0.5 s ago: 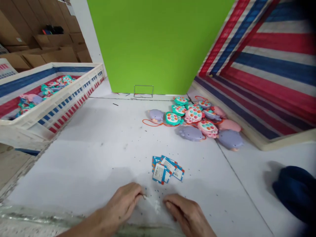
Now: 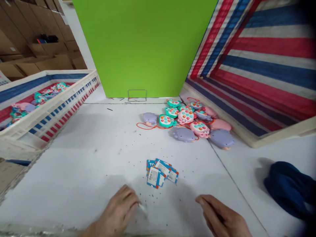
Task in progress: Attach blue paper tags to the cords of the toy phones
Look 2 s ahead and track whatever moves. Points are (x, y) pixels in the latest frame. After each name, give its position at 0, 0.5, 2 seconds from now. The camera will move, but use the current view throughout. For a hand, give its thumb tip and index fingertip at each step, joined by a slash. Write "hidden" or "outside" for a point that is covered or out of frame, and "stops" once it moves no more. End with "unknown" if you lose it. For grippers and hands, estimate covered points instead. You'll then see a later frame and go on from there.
blue paper tag: (154, 177) (154, 177) (156, 188)
clear plastic tag fastener: (141, 207) (168, 198) (155, 178)
left hand: (138, 203)/(143, 208) (172, 204)/(170, 222) (156, 192)/(157, 174)
right hand: (193, 202)/(194, 207) (179, 208)/(172, 201) (157, 177)/(152, 182)

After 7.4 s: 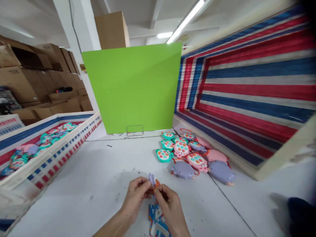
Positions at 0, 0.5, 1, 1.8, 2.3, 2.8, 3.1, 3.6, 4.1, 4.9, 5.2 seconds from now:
purple toy phone: (153, 183) (150, 188) (143, 187) (144, 187) (143, 188) (141, 186) (142, 188) (138, 193) (138, 195) hidden hidden
blue paper tag: (154, 211) (151, 192) (142, 192) hidden hidden (140, 197) (138, 195) hidden hidden hidden hidden
clear plastic tag fastener: hidden hidden hidden hidden hidden (150, 199) (148, 187) (146, 187) (146, 189) hidden hidden
left hand: (154, 183)/(154, 188) (147, 180)/(147, 188) (136, 177)/(137, 184) (136, 179)/(136, 185) (135, 182)/(135, 188) (131, 182)/(132, 188) (132, 180)/(135, 186) (145, 187)/(150, 193) (143, 189)/(149, 195) unknown
right hand: (154, 187)/(156, 198) (160, 188)/(157, 192) (161, 184)/(168, 194) (144, 208)/(142, 216) (142, 208)/(140, 217) (154, 198)/(153, 206) (150, 188)/(149, 190) (149, 186)/(149, 185) (147, 191)/(146, 189) unknown

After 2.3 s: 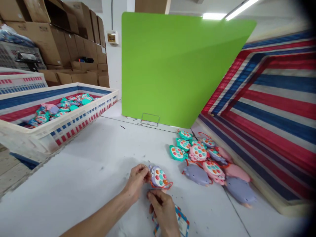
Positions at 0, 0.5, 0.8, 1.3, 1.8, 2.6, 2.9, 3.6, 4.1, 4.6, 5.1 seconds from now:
purple toy phone: (158, 176) (155, 174) (159, 177) (156, 181) (154, 183) hidden hidden hidden hidden hidden hidden
clear plastic tag fastener: hidden (165, 189) (166, 179) (166, 179) (164, 180) hidden hidden hidden hidden hidden hidden
left hand: (150, 169)/(149, 174) (146, 167)/(146, 173) (150, 166)/(151, 173) (166, 178)/(171, 186) (162, 179)/(167, 187) unknown
right hand: (150, 192)/(146, 199) (169, 190)/(166, 196) (169, 180)/(166, 182) (170, 179)/(168, 177) (165, 182)/(162, 179) unknown

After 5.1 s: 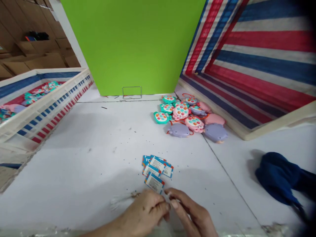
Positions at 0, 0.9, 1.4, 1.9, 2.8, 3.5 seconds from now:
clear plastic tag fastener: (168, 197) (171, 192) (170, 186) (166, 186) (158, 187) (155, 186)
left hand: (169, 203)/(169, 226) (167, 214)/(168, 229) (151, 192)/(158, 187) (148, 184)/(155, 179) (148, 187)/(151, 191) (149, 188)/(149, 195)

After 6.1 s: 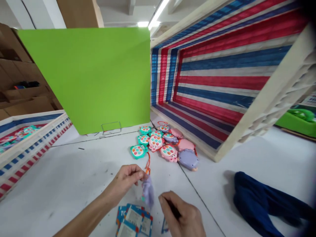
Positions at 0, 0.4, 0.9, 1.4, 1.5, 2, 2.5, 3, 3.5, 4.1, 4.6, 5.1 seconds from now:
purple toy phone: (148, 192) (112, 221) outside outside outside outside hidden hidden hidden hidden (84, 211) hidden
blue paper tag: hidden outside outside (152, 232) (154, 231) hidden hidden hidden hidden hidden (80, 203) hidden
clear plastic tag fastener: hidden hidden hidden hidden hidden hidden (147, 217) (150, 220) (147, 222) (148, 234) hidden hidden
left hand: (146, 173)/(147, 180) (113, 210)/(117, 220) (123, 215)/(123, 209) (143, 216)/(143, 223) (145, 217)/(145, 225) (147, 221)/(150, 224) (146, 223)/(149, 225) (147, 223)/(152, 229) (146, 224)/(150, 232) (143, 231)/outside (77, 185)/(86, 188) outside

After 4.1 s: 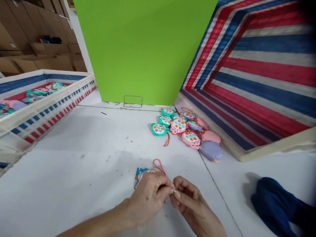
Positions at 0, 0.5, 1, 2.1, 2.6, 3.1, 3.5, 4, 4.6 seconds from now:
clear plastic tag fastener: hidden hidden hidden hidden hidden (154, 198) (168, 197) (157, 183) (154, 182)
left hand: (170, 188)/(176, 197) (113, 136)/(118, 141) (110, 192)/(114, 185) unknown

